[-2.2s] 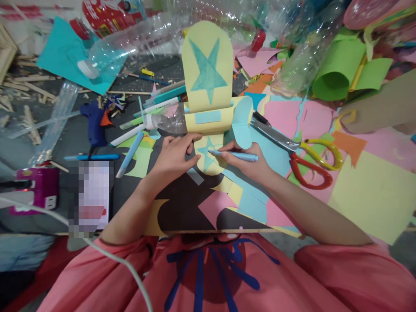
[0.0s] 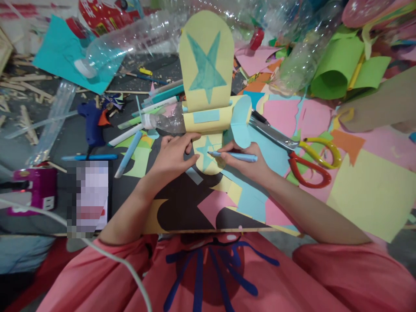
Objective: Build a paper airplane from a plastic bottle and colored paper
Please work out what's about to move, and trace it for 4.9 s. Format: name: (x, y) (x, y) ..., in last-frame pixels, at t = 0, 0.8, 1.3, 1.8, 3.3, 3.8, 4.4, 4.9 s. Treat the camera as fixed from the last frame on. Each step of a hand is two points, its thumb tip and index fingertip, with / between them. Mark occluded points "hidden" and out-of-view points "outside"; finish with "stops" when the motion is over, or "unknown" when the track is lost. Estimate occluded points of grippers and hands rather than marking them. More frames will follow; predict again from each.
light blue marker: (233, 156) (237, 151) (235, 154) (237, 156) (235, 157) (240, 149) (237, 155) (241, 151)
right hand: (218, 156)/(217, 158) (222, 149)/(222, 151) (220, 154)/(220, 156) (221, 158)/(221, 160) (218, 158)/(219, 161) (224, 148)/(226, 151) (222, 155)/(222, 158) (224, 151)/(227, 154)

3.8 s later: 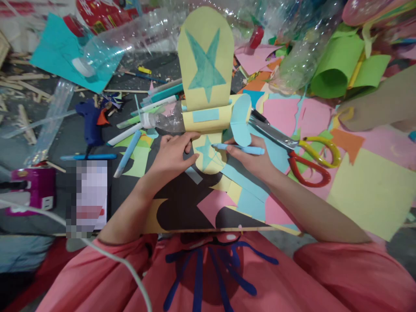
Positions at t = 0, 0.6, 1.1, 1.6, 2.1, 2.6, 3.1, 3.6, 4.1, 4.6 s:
light blue marker: (239, 148) (237, 154) (241, 150) (238, 152) (236, 157) (239, 150) (238, 154) (239, 152) (241, 151) (239, 156)
right hand: (224, 147)/(225, 150) (222, 155)/(222, 157) (224, 150)/(226, 154) (223, 150)/(223, 154) (221, 158)/(223, 162) (224, 149)/(226, 153) (224, 155)/(224, 158) (224, 151)/(225, 155) (227, 150)/(227, 153) (225, 156)/(225, 160)

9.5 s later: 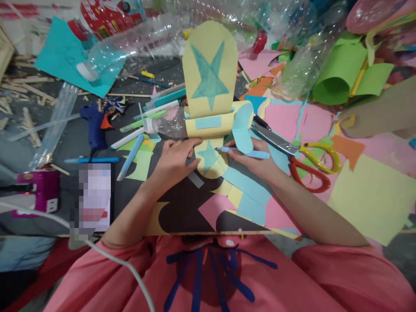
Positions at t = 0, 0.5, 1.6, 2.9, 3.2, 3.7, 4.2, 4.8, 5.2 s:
right hand: (226, 152)/(225, 151) (223, 153)/(224, 153) (225, 152)/(225, 153) (229, 157)/(227, 157) (230, 151)/(230, 152) (228, 155)/(228, 156) (228, 151)/(230, 152) (228, 156)/(231, 158) (226, 151)/(230, 153)

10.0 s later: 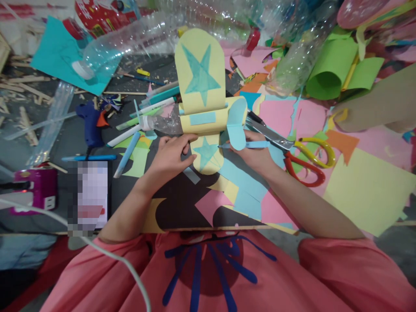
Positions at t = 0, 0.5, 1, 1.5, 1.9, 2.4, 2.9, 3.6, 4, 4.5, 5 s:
light blue marker: (244, 145) (246, 145) (235, 153) (238, 150) (235, 154) (236, 153) (237, 152) (240, 151) (237, 150) (236, 153) (238, 149)
plastic bottle airplane with yellow star wings: (202, 119) (203, 119) (201, 111) stops
left hand: (194, 155)/(196, 142) (194, 155)/(196, 142) (192, 153)/(195, 138) (199, 161)/(202, 145) stops
right hand: (226, 144)/(230, 148) (229, 142)/(232, 147) (218, 153)/(216, 153) (218, 151)/(219, 153) (217, 154)/(217, 157) (219, 153)/(218, 157) (219, 152)/(221, 157) (220, 151)/(224, 157) (217, 153)/(220, 155) (219, 154)/(224, 160) (220, 151)/(223, 156)

